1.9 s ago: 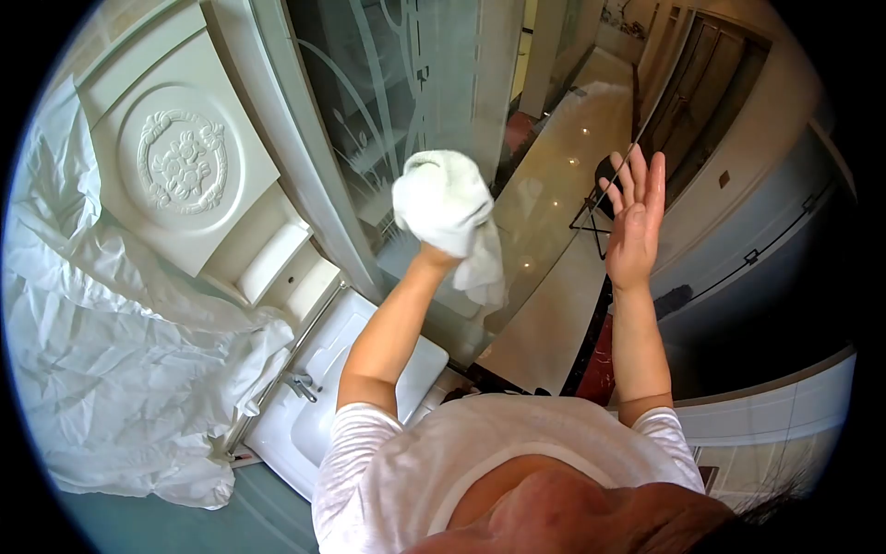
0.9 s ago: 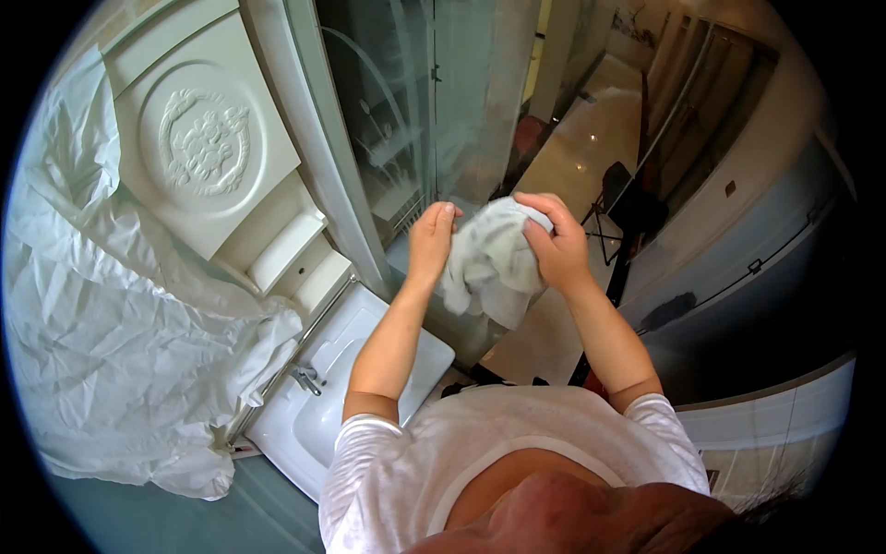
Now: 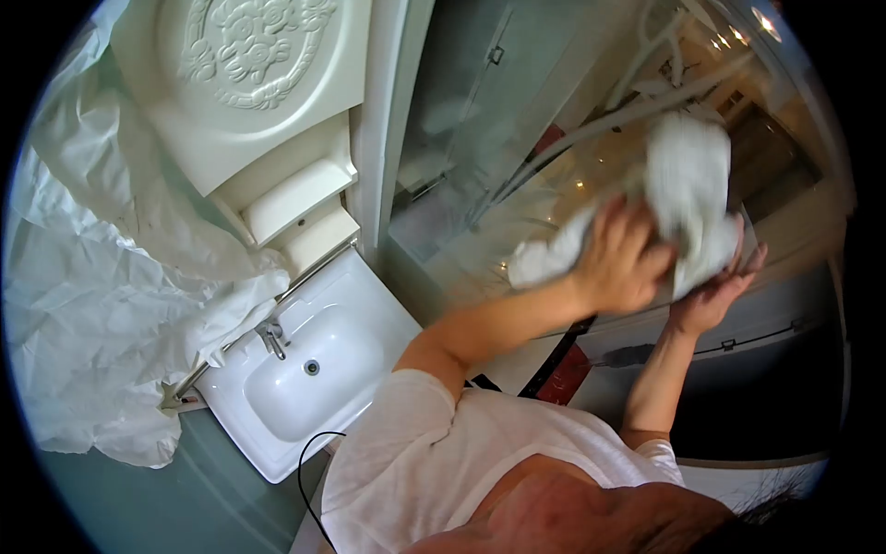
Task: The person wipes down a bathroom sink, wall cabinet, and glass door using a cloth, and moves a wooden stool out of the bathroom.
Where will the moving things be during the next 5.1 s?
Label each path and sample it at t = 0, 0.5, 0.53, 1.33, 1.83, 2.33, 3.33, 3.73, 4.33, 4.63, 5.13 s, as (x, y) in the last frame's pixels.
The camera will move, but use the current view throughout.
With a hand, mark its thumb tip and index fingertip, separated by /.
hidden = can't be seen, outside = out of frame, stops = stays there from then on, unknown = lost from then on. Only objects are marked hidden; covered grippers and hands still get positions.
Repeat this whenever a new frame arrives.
white cleaning cloth: (678, 201) (482, 111) (455, 91) (560, 296) (391, 173) (584, 258) (801, 113) hidden hidden hidden hidden
left hand: (652, 270)/(661, 240) (495, 122)/(486, 101) (469, 108)/(462, 90) (554, 291)/(557, 260) (425, 186)/(415, 173) (601, 288)/(618, 259) unknown
right hand: (742, 279)/(759, 242) (742, 278)/(756, 243) (742, 277)/(755, 243) (743, 276)/(751, 237) (739, 281)/(748, 242) (726, 290)/(738, 249) (764, 309)/(775, 250) (789, 284)/(768, 199) unknown

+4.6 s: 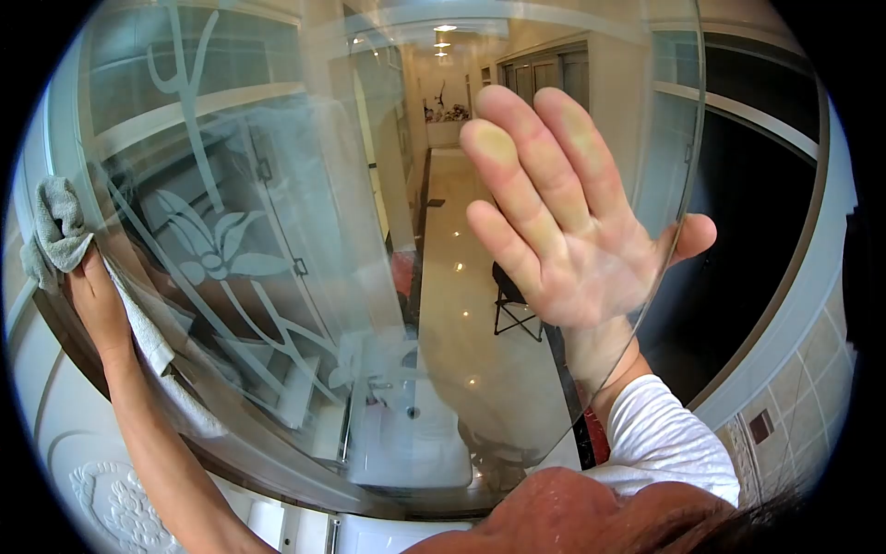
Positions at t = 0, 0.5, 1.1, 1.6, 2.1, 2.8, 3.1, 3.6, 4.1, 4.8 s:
white cleaning cloth: (61, 235) (61, 237) (108, 306) (315, 455) (343, 439) (375, 452) (383, 453) (382, 459) (407, 459) (568, 318)
left hand: (85, 248)/(80, 234) (87, 247)/(82, 232) (149, 302)/(134, 287) (369, 445)/(335, 424) (405, 428)/(370, 405) (435, 435)/(408, 414) (444, 435)/(412, 415) (429, 437)/(407, 420) (458, 442)/(429, 420) (575, 356)/(610, 282)
right hand: (722, 221)/(537, 90) (681, 248)/(503, 242) (667, 141)/(519, 110) (578, 274)/(476, 338) unknown

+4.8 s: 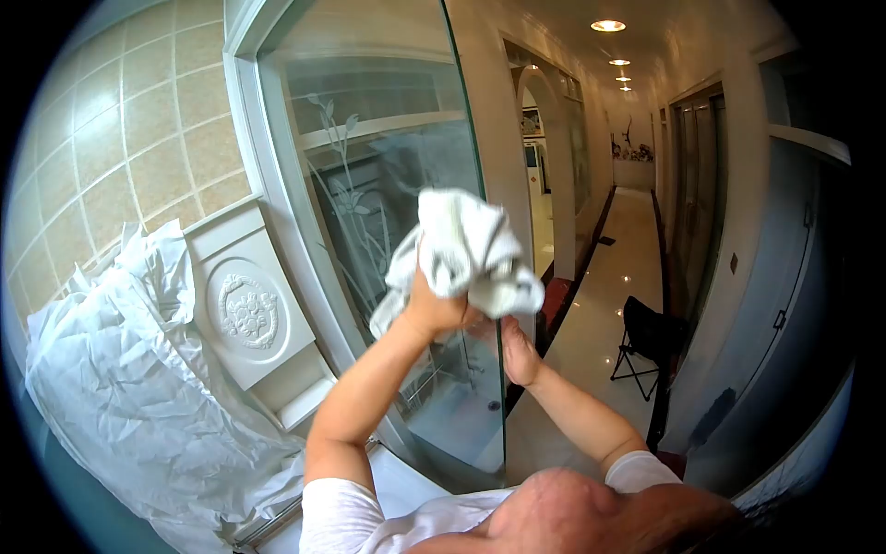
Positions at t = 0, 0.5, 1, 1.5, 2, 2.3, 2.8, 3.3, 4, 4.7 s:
white cleaning cloth: (464, 258) (410, 9) (360, 14) (329, 20) (308, 25) (271, 60) (252, 73) (280, 157) (401, 417) (416, 404)
left hand: (481, 292)/(497, 248) (419, 28)/(412, 4) unknown
right hand: (510, 325)/(483, 296) (483, 335)/(481, 300) unknown

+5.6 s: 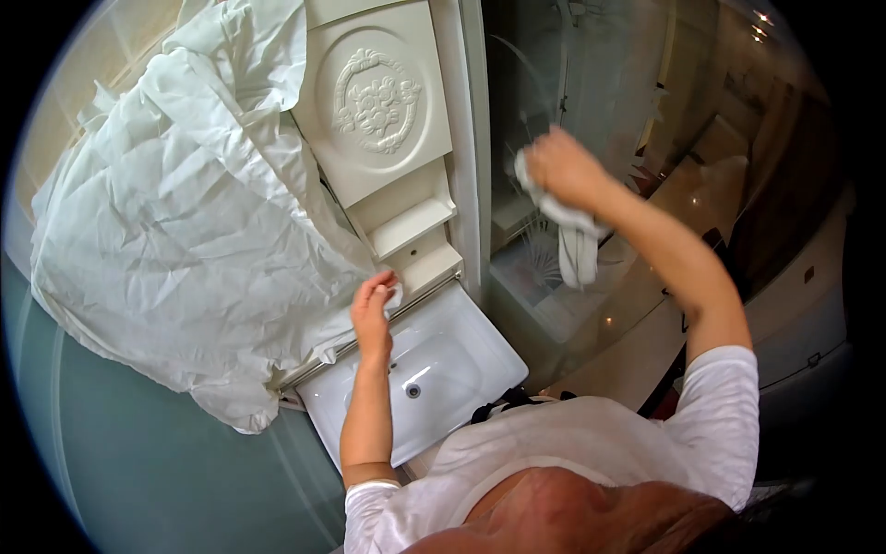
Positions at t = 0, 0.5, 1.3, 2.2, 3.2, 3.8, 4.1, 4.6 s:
white cleaning cloth: (565, 222) (512, 161) (397, 61) (454, 23) hidden (489, 203) (547, 303) (552, 79)

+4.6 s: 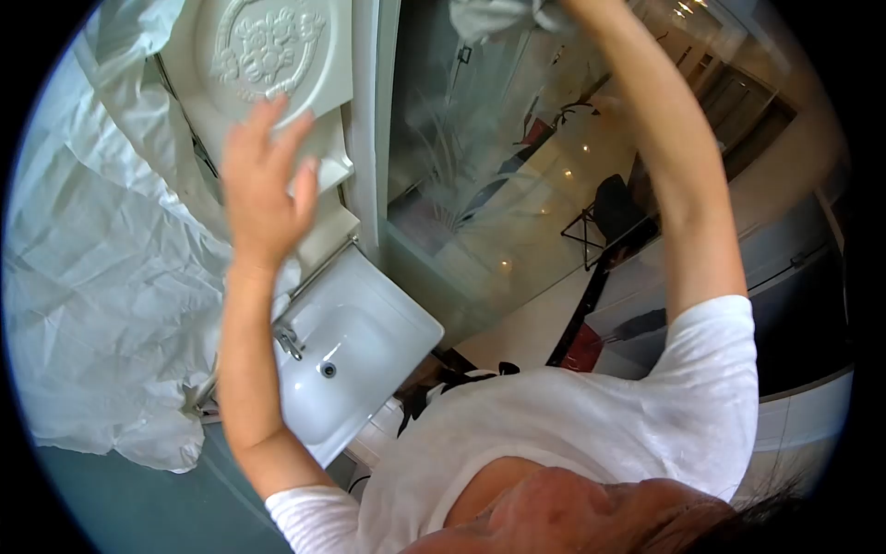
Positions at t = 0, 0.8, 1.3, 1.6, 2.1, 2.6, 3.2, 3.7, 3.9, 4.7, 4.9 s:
white cleaning cloth: (501, 17) (574, 44) (531, 248) (652, 139) (683, 128) (613, 227) (564, 271) (534, 283) (511, 295) (479, 362) (506, 393)
left hand: (320, 181)/(319, 144) (422, 239)/(420, 213) (435, 237)/(437, 212) (411, 258)/(412, 238) (431, 266)/(437, 247) (437, 298)/(441, 283) (394, 345)/(392, 333) (401, 375)/(390, 362) (405, 371)/(394, 360) (399, 366)/(390, 359) unknown
right hand: outside (612, 66)/(597, 50) (542, 271)/(540, 266) (673, 168)/(673, 154) (733, 113)/(768, 107) (608, 234)/(632, 218) (560, 278)/(583, 263) (543, 287)/(556, 276) (518, 296)/(531, 284) (480, 364)/(483, 350) (505, 403)/(507, 388)

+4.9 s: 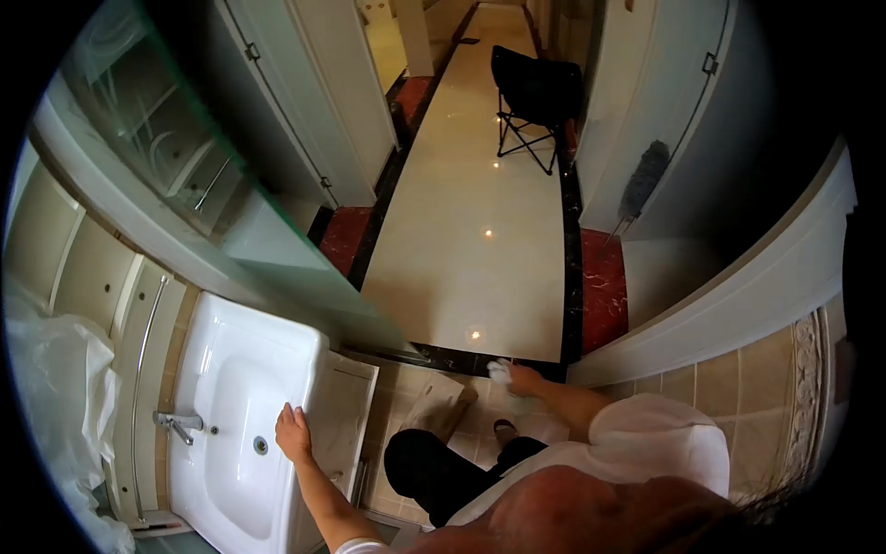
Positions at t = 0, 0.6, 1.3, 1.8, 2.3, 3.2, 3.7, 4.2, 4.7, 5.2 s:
white cleaning cloth: (500, 373) (578, 379) (554, 282) (533, 214) (507, 207) (536, 187) hidden hidden hidden (488, 205)
small wooden stool: (435, 409) (435, 409) (435, 409) (435, 409) (435, 409) (425, 425) (485, 367) (455, 277) (413, 285) (419, 283)
right hand: (506, 389)/(498, 364) (579, 375)/(585, 365) (558, 271)/(562, 260) (533, 217)/(535, 213) (506, 200)/(501, 197) (550, 189)/(539, 185) (528, 174)/(521, 171) (535, 173)/(532, 167) (530, 176)/(527, 173) (485, 196)/(476, 197)

